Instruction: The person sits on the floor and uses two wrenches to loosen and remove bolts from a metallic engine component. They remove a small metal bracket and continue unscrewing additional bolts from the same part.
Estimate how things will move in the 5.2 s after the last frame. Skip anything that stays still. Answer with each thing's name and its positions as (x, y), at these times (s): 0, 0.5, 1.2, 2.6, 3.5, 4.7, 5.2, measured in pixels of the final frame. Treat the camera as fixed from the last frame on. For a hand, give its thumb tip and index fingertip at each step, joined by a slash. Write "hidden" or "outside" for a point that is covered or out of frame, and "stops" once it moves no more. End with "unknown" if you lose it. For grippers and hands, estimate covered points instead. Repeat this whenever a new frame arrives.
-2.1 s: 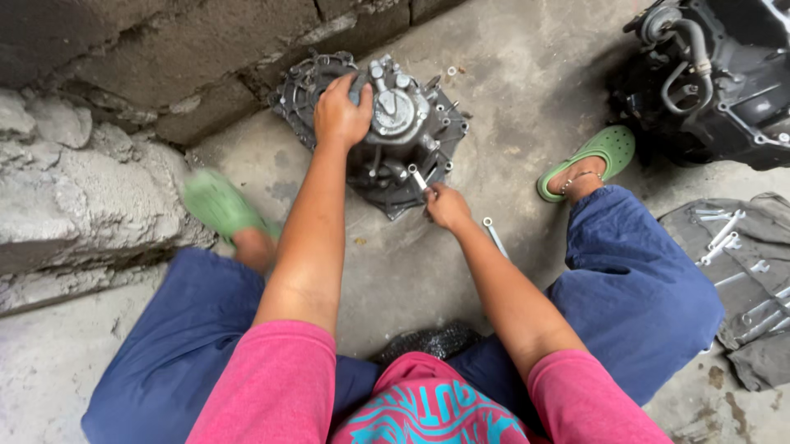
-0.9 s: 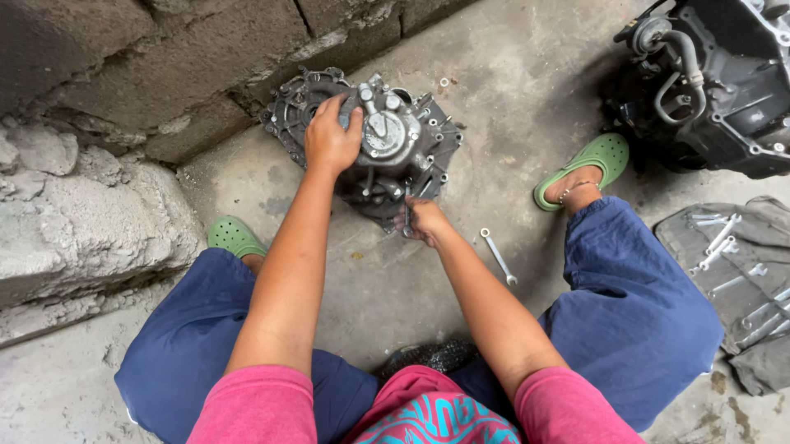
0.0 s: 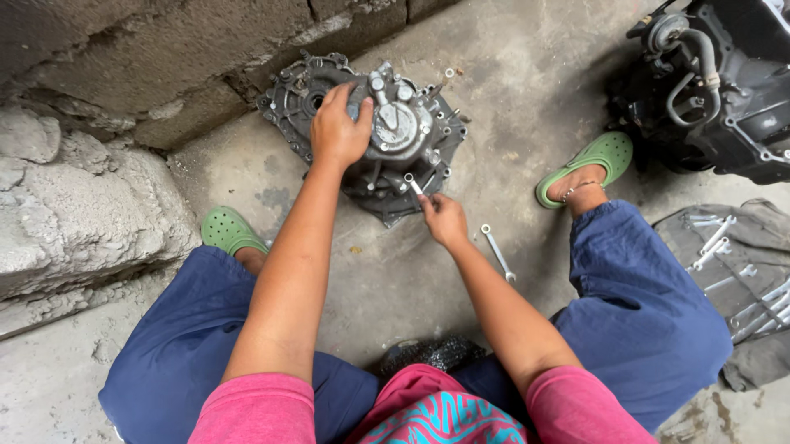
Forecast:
silver combination wrench: (423, 199) (418, 202) (409, 208) (435, 184) (435, 183) (419, 199) (436, 182)
right hand: (416, 192)/(426, 205) (406, 181)/(406, 203) (402, 185)/(397, 206) (430, 181)/(438, 183) (430, 180)/(440, 180) (411, 186)/(408, 203) (431, 178)/(439, 182)

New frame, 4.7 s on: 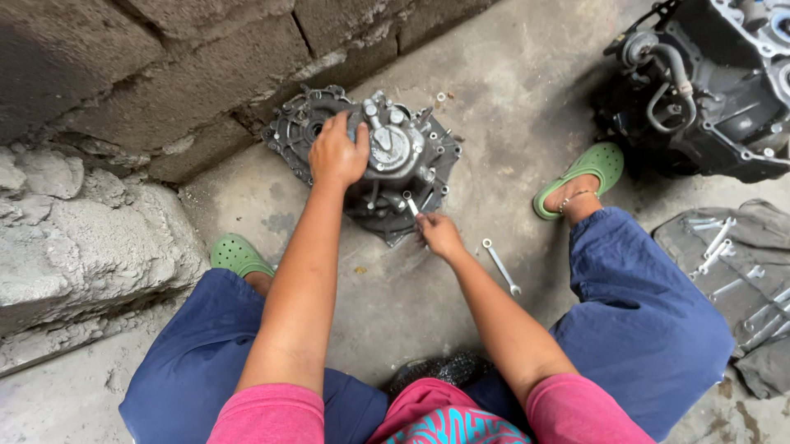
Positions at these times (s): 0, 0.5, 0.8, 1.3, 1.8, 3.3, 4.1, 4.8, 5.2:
silver combination wrench: (418, 218) (434, 202) (418, 222) (434, 203) (414, 222) (439, 209) (434, 202) (423, 219) (433, 213)
right hand: (410, 207)/(408, 223) (428, 198)/(437, 202) (412, 206)/(407, 218) (425, 199)/(436, 199) (407, 210)/(406, 226) (425, 202)/(433, 207) (426, 199)/(436, 198) (412, 211)/(422, 219) (422, 206)/(425, 218)

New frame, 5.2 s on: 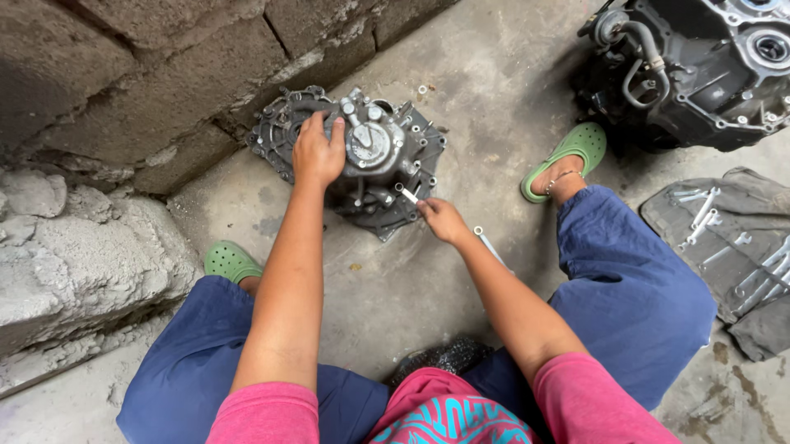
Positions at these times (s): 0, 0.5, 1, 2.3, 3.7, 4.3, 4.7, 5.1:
right hand: (409, 198)/(413, 210) (405, 195)/(415, 198) (399, 199)/(397, 211) (391, 198)/(392, 218) (412, 198)/(417, 202) (411, 192)/(421, 192) (397, 200)/(401, 207) (406, 198)/(413, 201)

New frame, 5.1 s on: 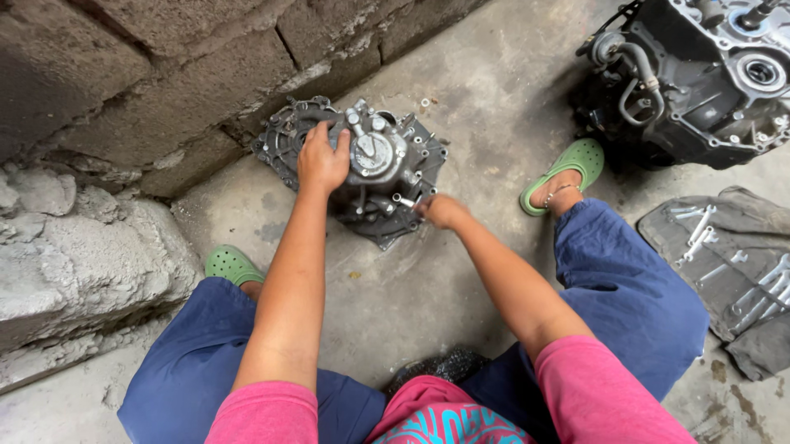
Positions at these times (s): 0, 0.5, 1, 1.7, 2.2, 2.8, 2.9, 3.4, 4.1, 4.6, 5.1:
silver combination wrench: (421, 208) (403, 226) (422, 203) (406, 224) (408, 216) (413, 209) (397, 218) (416, 201) (406, 224) (420, 218) (420, 215)
left hand: (349, 123)/(334, 113) (351, 121)/(336, 112) (349, 119)/(335, 110) (350, 121)/(335, 111) (353, 118)/(337, 106) (330, 208)/(316, 176) (322, 223)/(307, 195) (364, 170)/(306, 123) (350, 174)/(321, 129) (351, 146)/(324, 110) (349, 141)/(320, 119)
right hand: (408, 208)/(415, 211) (395, 209)/(391, 221) (410, 200)/(419, 202) (393, 208)/(393, 219) (398, 200)/(402, 205) (398, 199)/(393, 213) (387, 202)/(383, 217) (407, 200)/(415, 205) (397, 213)/(395, 223) (407, 209)/(410, 223) (403, 205)/(410, 218)

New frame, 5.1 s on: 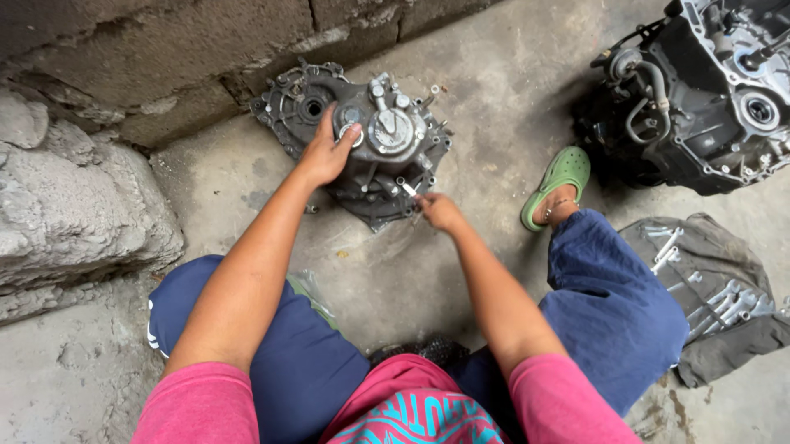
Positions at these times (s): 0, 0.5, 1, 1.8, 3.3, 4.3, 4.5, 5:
silver combination wrench: (420, 200) (410, 210) (422, 194) (415, 202) (413, 207) (403, 213) (422, 191) (400, 211)
left hand: (369, 112)/(337, 83) (363, 126)/(329, 96) (363, 123)/(331, 95) (364, 123)/(331, 94) (353, 138)/(324, 111) (354, 133)/(325, 104) stops
right hand: (404, 187)/(409, 202) (403, 197)/(403, 214) (407, 188)/(417, 200) (397, 187)/(406, 209) (407, 196)/(407, 207) (399, 199)/(396, 203) (418, 191)/(422, 192) (396, 197)/(389, 212)

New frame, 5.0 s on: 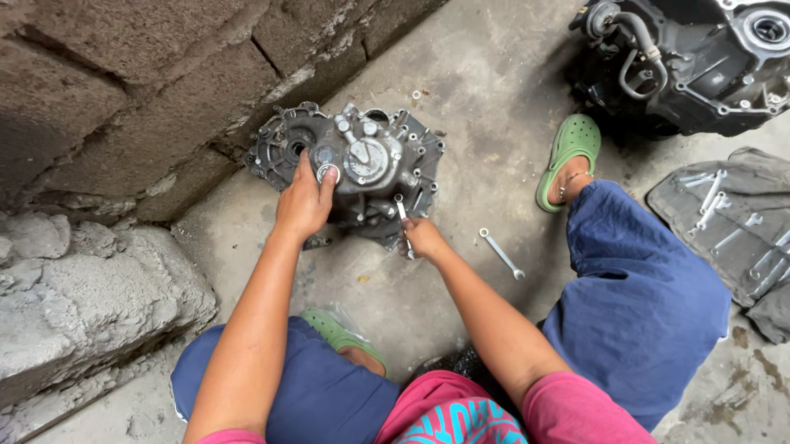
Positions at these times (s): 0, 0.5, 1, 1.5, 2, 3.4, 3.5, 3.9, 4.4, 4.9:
silver combination wrench: (405, 226) (420, 213) (415, 220) (423, 199) (415, 218) (412, 220) (406, 222) (421, 199) (407, 223) (420, 213)
right hand: (397, 212)/(395, 229) (411, 205)/(416, 207) (399, 207)/(400, 226) (413, 197)/(421, 196) (398, 207)/(403, 218) (405, 210)/(407, 213) (401, 213)/(401, 216) (414, 198)/(421, 197) (396, 209)/(397, 220) (406, 205)/(415, 212)

